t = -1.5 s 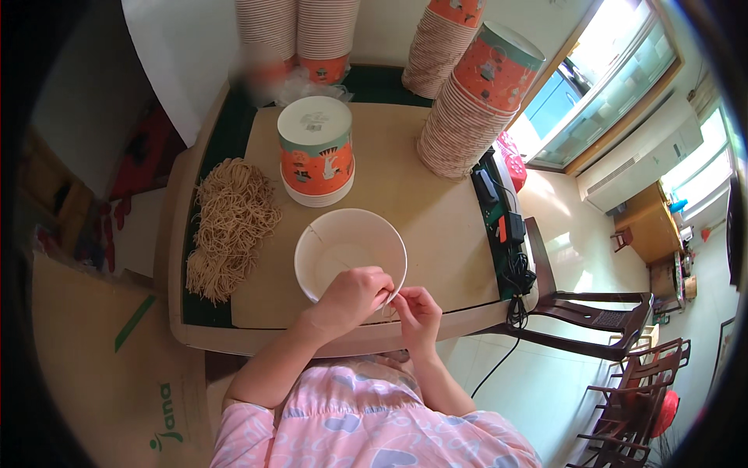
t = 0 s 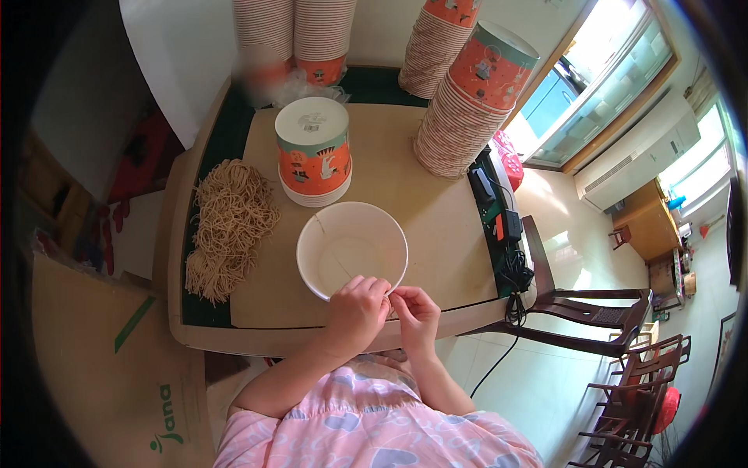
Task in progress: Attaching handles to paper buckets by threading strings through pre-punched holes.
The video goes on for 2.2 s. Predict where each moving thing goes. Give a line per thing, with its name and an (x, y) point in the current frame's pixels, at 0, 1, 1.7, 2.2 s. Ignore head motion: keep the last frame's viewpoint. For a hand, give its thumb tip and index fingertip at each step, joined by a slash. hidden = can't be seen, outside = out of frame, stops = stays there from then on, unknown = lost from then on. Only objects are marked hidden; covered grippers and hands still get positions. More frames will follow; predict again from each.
left hand: (384, 299)/(385, 292) (386, 300)/(392, 287) (387, 323)/(398, 310) (393, 323)/(403, 299)
right hand: (393, 296)/(394, 291) (399, 298)/(400, 294) (399, 314)/(394, 315) (400, 307)/(394, 304)

